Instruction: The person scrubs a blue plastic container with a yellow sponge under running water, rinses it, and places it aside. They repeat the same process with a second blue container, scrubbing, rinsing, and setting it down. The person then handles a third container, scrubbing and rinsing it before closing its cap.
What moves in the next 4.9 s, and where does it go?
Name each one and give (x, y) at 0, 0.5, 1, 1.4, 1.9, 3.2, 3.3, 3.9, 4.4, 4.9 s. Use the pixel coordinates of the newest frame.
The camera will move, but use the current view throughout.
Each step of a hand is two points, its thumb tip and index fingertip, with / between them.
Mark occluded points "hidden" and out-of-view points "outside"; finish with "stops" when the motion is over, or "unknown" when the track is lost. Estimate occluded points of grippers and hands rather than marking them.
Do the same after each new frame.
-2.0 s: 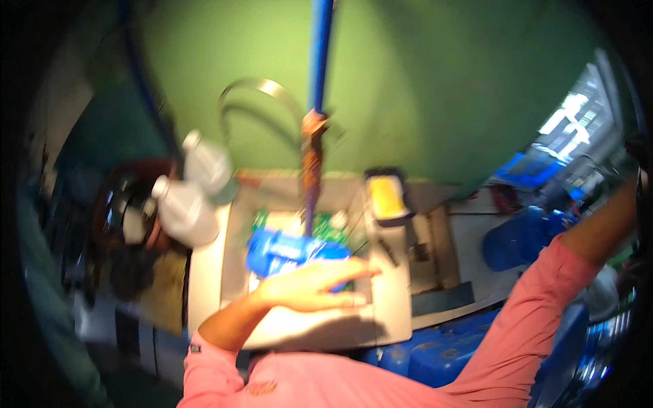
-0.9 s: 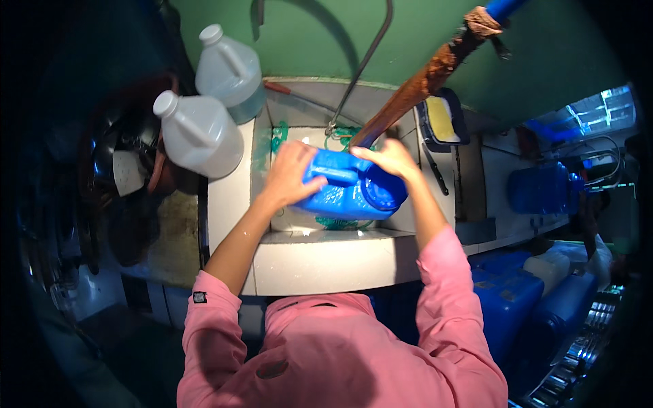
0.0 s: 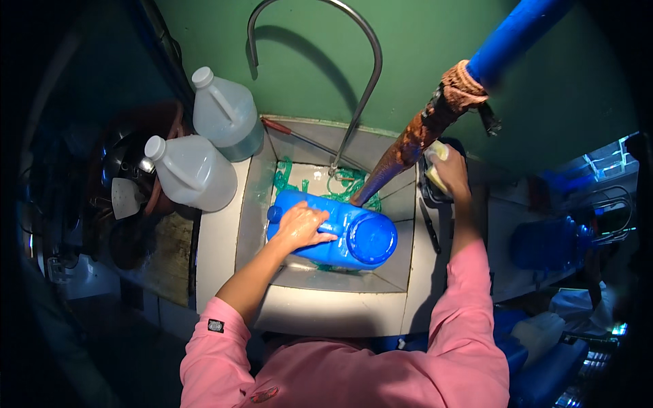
blue plastic water container: (329, 234) (324, 234) (321, 233) (319, 232) (328, 234) (327, 247) (330, 255) (303, 272) (298, 304) (299, 287)
yellow sponge: (438, 165) (347, 232) (324, 238) (318, 242) (286, 243) (355, 234) (331, 240) (310, 198) (371, 222) (384, 226)
large blue screw cap: (371, 238) (379, 240) (378, 237) (372, 236) (378, 244) (370, 266) (371, 269) (357, 325) (282, 352) (267, 326)
left hand: (335, 241)/(318, 223) (332, 233)/(322, 224) (338, 273)/(334, 247) (324, 262)/(325, 240) (285, 234)/(274, 220) (327, 255)/(321, 240) (322, 265)/(318, 252) (296, 320)/(291, 316) (219, 292)/(209, 299) (217, 289)/(206, 286)
right hand: (432, 157)/(436, 150) (348, 226)/(355, 222) (347, 213)/(343, 214) (329, 233)/(331, 215) (332, 242)/(338, 225) (347, 227)/(356, 220) (330, 231)/(331, 224) (289, 208)/(292, 208) (352, 213)/(353, 218) (396, 208)/(389, 201)

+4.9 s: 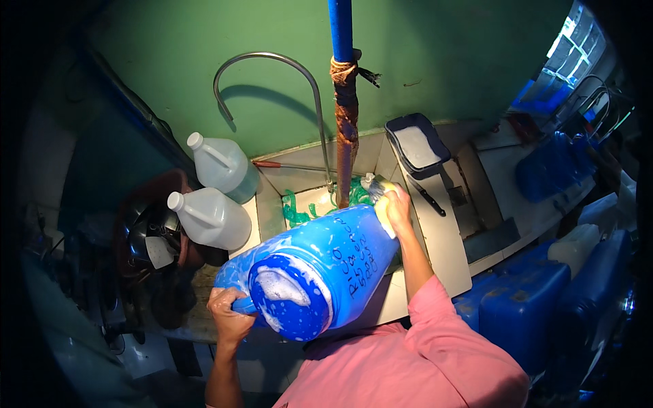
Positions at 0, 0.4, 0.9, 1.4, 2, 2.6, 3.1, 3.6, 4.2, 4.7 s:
blue plastic water container: (314, 268) (325, 241) (339, 233) (346, 236) (342, 231) (355, 230) (346, 239) (346, 239) (351, 233) (353, 231)
yellow sponge: (385, 211) (371, 219) (418, 142) stops
large blue screw cap: (290, 296) (300, 257) (371, 216) (382, 220) (377, 220) (389, 215) (381, 216) stops
blue hose with brown cloth sleeve: (346, 131) (346, 131) (346, 131) (332, 156) (340, 154) (318, 160) (307, 176) (324, 172) (343, 161) (350, 149)
left hand: (254, 303)/(244, 301) (277, 289)/(265, 286) (339, 236)/(330, 226) (318, 236)/(316, 224) (317, 228)/(304, 218) (300, 236)/(299, 231) (302, 226)/(299, 223) (303, 229)/(304, 229) (310, 238)/(305, 223) (310, 235)/(308, 237)
right hand: (385, 190)/(378, 187) (374, 212)/(366, 205) (374, 176)/(380, 146) (295, 212)/(305, 210) (310, 200)/(317, 200) (291, 240)/(294, 234) (296, 228)/(295, 219) (299, 225)/(303, 219) (318, 216)/(323, 216) (318, 215)/(326, 219)

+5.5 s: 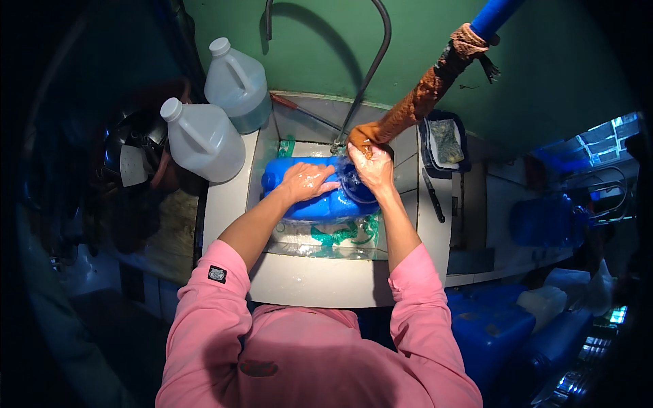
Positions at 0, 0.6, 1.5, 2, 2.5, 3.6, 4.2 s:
blue plastic water container: (321, 189) (322, 181) (308, 201) (319, 193) (318, 191) (322, 185) (322, 192)
large blue screw cap: (358, 181) (364, 161) (352, 202) (361, 188) (365, 182) (391, 196) (362, 225)
clear round plastic inner lid: hidden hidden hidden hidden hidden (362, 171) (364, 186)
blue hose with brown cloth sleeve: (413, 104) (419, 126) (393, 106) (419, 95) (381, 104) (396, 111) (419, 107)
left hand: (336, 187)/(327, 176) (342, 169)/(328, 155) (331, 208)/(318, 199) (322, 199)/(321, 183) (323, 190)/(323, 181) (321, 181)/(319, 175) (322, 192)/(319, 185)
right hand: (354, 146)/(357, 141) (379, 173)/(388, 175) (313, 157)/(330, 155) (380, 149)/(375, 160) (328, 179)/(336, 162) (340, 195)/(345, 184) (381, 183)/(383, 173)

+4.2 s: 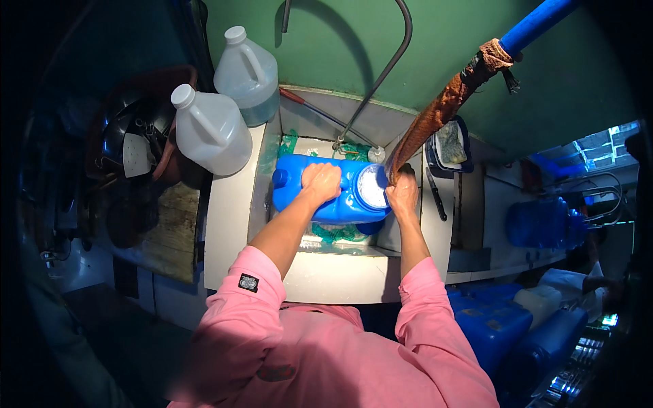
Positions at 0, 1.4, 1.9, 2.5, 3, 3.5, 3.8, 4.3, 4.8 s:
blue plastic water container: (333, 190) (338, 209) (331, 191) (384, 181) (412, 223) (417, 226) (405, 229) (403, 203) (442, 198)
blue hose with brown cloth sleeve: (437, 114) (405, 106) (424, 118) (462, 88) stops
left hand: (333, 190)/(330, 183) (329, 212)/(328, 203) (349, 174)/(333, 177) (345, 101)/(350, 95) (330, 174)/(340, 181) (426, 105)/(450, 104) (372, 100)/(398, 89) (320, 81)/(349, 74) (334, 158)/(357, 164)
right hand: (392, 183)/(394, 173) (351, 162)/(344, 171) (369, 173)/(379, 157) (409, 219)/(435, 166) (491, 250)/(489, 186) (487, 273)/(470, 250) (374, 292)/(375, 283) (435, 321)/(423, 303) (525, 316)/(544, 278)

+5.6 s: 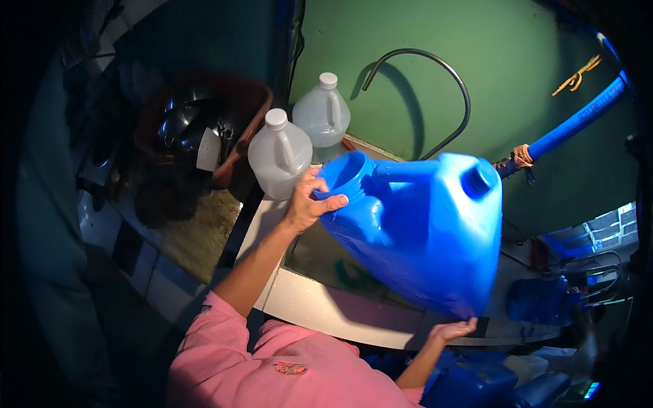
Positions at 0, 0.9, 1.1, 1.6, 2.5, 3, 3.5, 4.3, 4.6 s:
blue plastic water container: (420, 230) (402, 251) (385, 230) (384, 251) (453, 238) (441, 279) (448, 275) (434, 232) (436, 240)
blue hose with brown cloth sleeve: (503, 167) (435, 190) (472, 203) (451, 182) (493, 170) stops
left hand: (343, 202)/(323, 202) (388, 238)/(383, 219) (373, 222)/(351, 215) (375, 250)/(359, 234) (476, 212)/(460, 175) (491, 193)/(486, 182) (406, 172)/(419, 167) (372, 237)/(387, 242) (348, 207)/(348, 206)
right hand: (476, 327)/(475, 313) (335, 199)/(351, 196) (404, 240)/(415, 240) (377, 188)/(375, 184) (430, 296)/(433, 286) (394, 331)/(395, 321) (435, 390)/(442, 380) (436, 309)/(511, 272) (497, 339)/(505, 326)

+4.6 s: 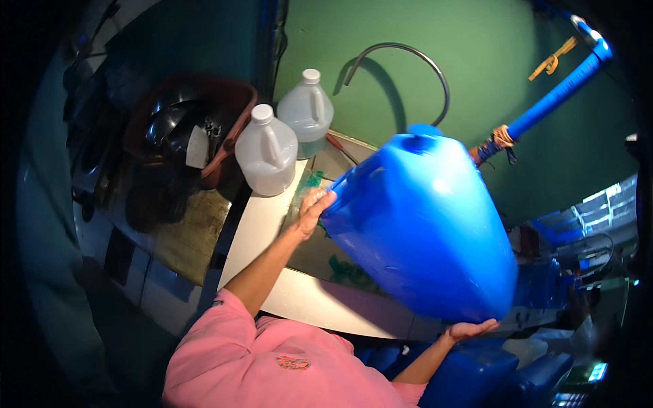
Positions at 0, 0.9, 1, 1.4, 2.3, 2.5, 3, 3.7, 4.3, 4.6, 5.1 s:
blue plastic water container: (423, 226) (469, 264) (472, 261) (465, 260) (470, 284) (468, 258) (493, 264) (499, 280) (482, 262) (468, 263) (472, 274)
large blue screw cap: hidden hidden hidden (372, 256) (372, 256) (372, 256) (372, 256) (372, 256) (372, 256) (372, 256) (346, 235)
clear round plastic inner lid: hidden (357, 226) (357, 226) (357, 226) (358, 238) (362, 227) (432, 201) (509, 217) (516, 236) (534, 244) (543, 249)
left hand: (334, 198)/(335, 198) (389, 231)/(387, 235) (380, 232)/(385, 241) (389, 238)/(388, 241) (358, 251)/(359, 247) (365, 232)/(367, 227) (428, 214)/(420, 211) (501, 249)/(505, 232) (451, 249)/(460, 212) (376, 267)/(369, 265) (355, 246)/(358, 243)
right hand: (492, 321)/(499, 309) (510, 255)/(527, 248) (517, 256)/(532, 249) (534, 270)/(545, 260) (533, 284)/(557, 275) (532, 278)/(547, 267) (512, 256)/(532, 247) (512, 255)/(533, 247) (523, 268)/(539, 256) (528, 282)/(552, 268) (529, 288)/(556, 274)

